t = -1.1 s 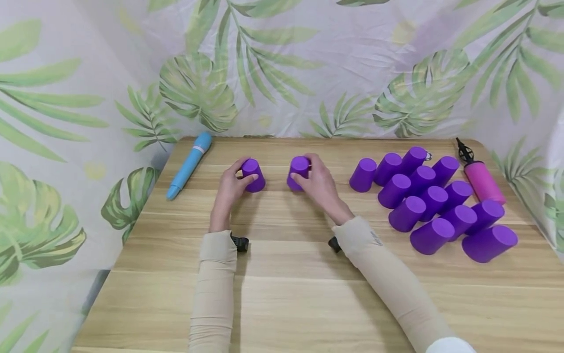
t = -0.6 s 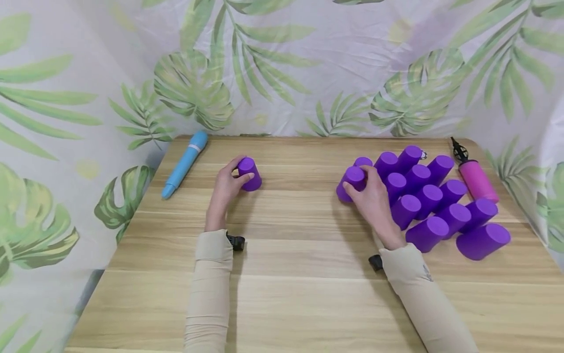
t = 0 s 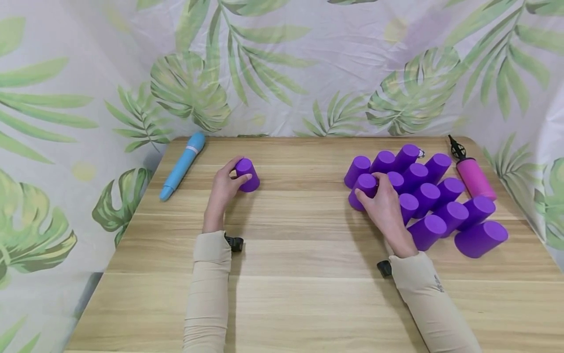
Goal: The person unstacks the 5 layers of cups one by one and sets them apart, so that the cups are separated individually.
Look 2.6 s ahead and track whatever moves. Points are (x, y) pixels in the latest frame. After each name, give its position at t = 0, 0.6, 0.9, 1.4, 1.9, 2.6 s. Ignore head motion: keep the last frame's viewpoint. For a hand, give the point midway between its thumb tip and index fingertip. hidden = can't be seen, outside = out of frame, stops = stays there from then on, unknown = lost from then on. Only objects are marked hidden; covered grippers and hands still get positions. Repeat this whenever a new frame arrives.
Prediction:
purple plastic cup: (247, 175) (252, 173) (287, 175) (345, 207) (351, 215) (350, 218)
left hand: (237, 166) (243, 164) (279, 168) (338, 199) (344, 208) (342, 211)

